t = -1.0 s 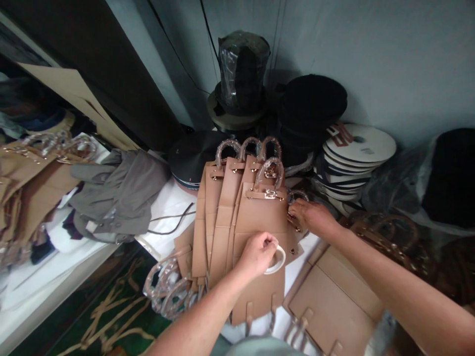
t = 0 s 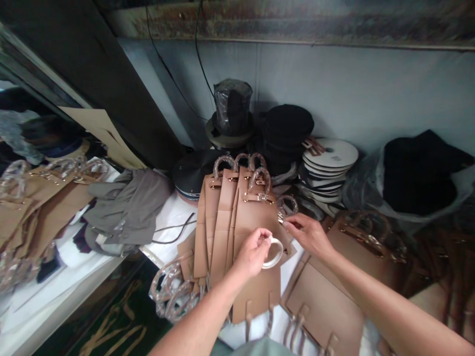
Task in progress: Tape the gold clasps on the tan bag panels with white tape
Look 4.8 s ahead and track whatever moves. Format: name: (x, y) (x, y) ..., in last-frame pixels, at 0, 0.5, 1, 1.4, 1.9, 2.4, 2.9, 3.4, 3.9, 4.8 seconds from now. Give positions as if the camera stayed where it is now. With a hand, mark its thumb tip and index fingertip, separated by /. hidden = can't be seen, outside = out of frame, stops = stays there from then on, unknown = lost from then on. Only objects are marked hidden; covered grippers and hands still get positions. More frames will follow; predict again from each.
white tape roll: (271, 253) (274, 252) (271, 256) (259, 218) (250, 219) (246, 220) (244, 219) (249, 221) (267, 234) (264, 235)
left hand: (272, 240)/(272, 238) (273, 252)/(273, 230) (275, 237)/(270, 241) (263, 213)/(265, 218) (251, 207)/(252, 211) (248, 207)/(249, 211) (246, 208)/(248, 212) (251, 213)/(253, 214) (266, 230)/(275, 228) (268, 232)/(273, 234)
right hand: (284, 226)/(282, 226) (281, 248)/(281, 251) (278, 239)/(281, 246) (277, 199)/(277, 204) (266, 198)/(266, 204) (261, 198)/(261, 203) (260, 199)/(259, 200) (267, 204)/(258, 202) (272, 228)/(275, 233) (275, 231)/(275, 227)

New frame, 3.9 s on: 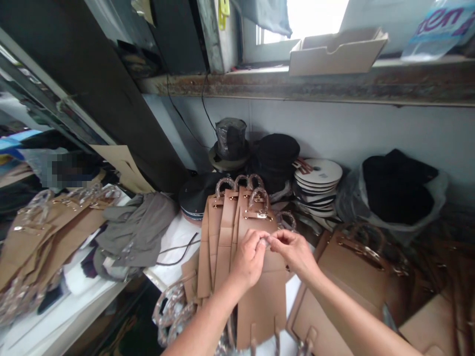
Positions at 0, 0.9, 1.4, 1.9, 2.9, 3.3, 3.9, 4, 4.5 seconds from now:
white tape roll: (264, 244) (262, 245) (259, 243) (252, 243) (246, 235) (256, 239) (299, 293) (345, 326) (320, 323)
tan bag panel with gold clasp: (261, 275) (261, 275) (261, 275) (261, 275) (256, 269) (255, 265) (274, 283) (299, 296) (330, 311)
left hand: (263, 241)/(270, 239) (264, 242)/(270, 244) (257, 226)/(257, 230) (252, 228)/(252, 234) (240, 222)/(241, 226) (253, 222)/(249, 222) (296, 262)/(287, 259) (337, 288)/(323, 285) (332, 317)/(318, 314)
right hand: (268, 239)/(272, 244) (270, 241)/(272, 239) (265, 221)/(268, 227) (257, 195)/(258, 198) (265, 200)/(270, 195) (270, 217)/(277, 209) (355, 267)/(325, 241) (422, 306)/(375, 259) (394, 295)/(414, 288)

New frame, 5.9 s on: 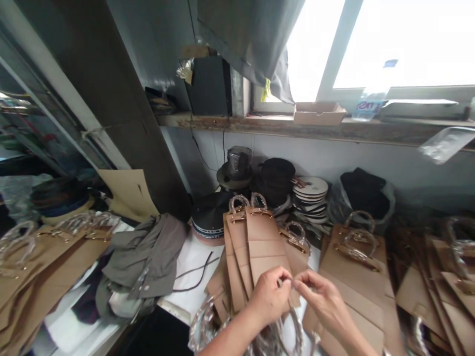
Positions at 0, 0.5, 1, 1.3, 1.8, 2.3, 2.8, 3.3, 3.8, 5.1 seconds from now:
white tape roll: (286, 288) (269, 253) (266, 227) (265, 227) (264, 228) (262, 226) (254, 249) (262, 251) (265, 242) (253, 235)
tan bag panel with gold clasp: (267, 257) (267, 257) (267, 257) (267, 257) (267, 257) (267, 257) (271, 262) (300, 267) (307, 270) (307, 270)
left hand: (290, 284)/(295, 288) (269, 238)/(268, 241) (262, 217)/(264, 219) (260, 218)/(262, 220) (260, 218)/(262, 221) (257, 219)/(259, 222) (250, 233)/(249, 241) (262, 242)/(261, 242) (268, 244)/(263, 231) (257, 231)/(259, 234)
right hand: (295, 281)/(297, 292) (279, 221)/(279, 227) (267, 207)/(265, 211) (265, 208)/(264, 212) (264, 208)/(264, 210) (265, 210)/(264, 210) (270, 216)/(272, 215) (317, 230)/(320, 230) (271, 240)/(268, 240) (259, 230)/(260, 233)

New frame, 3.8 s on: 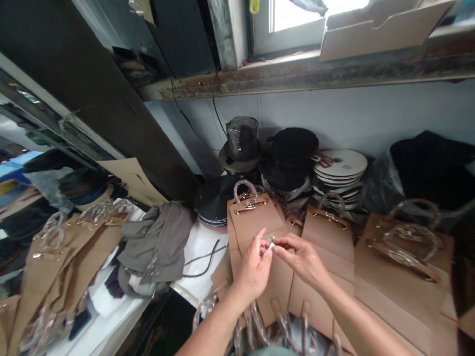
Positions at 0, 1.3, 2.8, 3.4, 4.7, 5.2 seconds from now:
white tape roll: (267, 248) (252, 238) (243, 234) (242, 235) (238, 230) (242, 240)
left hand: (270, 251)/(266, 231) (257, 234)/(260, 238) (244, 220)/(246, 225) (241, 219)/(246, 222) (238, 231)/(240, 219) (243, 237)/(248, 233)
right hand: (274, 249)/(271, 246) (260, 233)/(262, 234) (252, 209)/(255, 215) (247, 203)/(249, 206) (255, 209)/(256, 215) (248, 233)/(250, 238)

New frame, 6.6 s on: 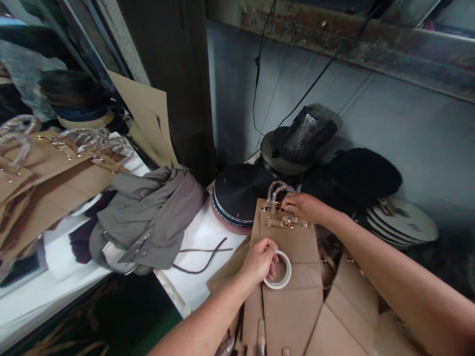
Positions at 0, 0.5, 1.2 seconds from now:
white tape roll: (277, 270) (264, 225) (267, 219)
left hand: (277, 247)/(277, 252) (272, 209)/(272, 211) (271, 203)/(270, 205)

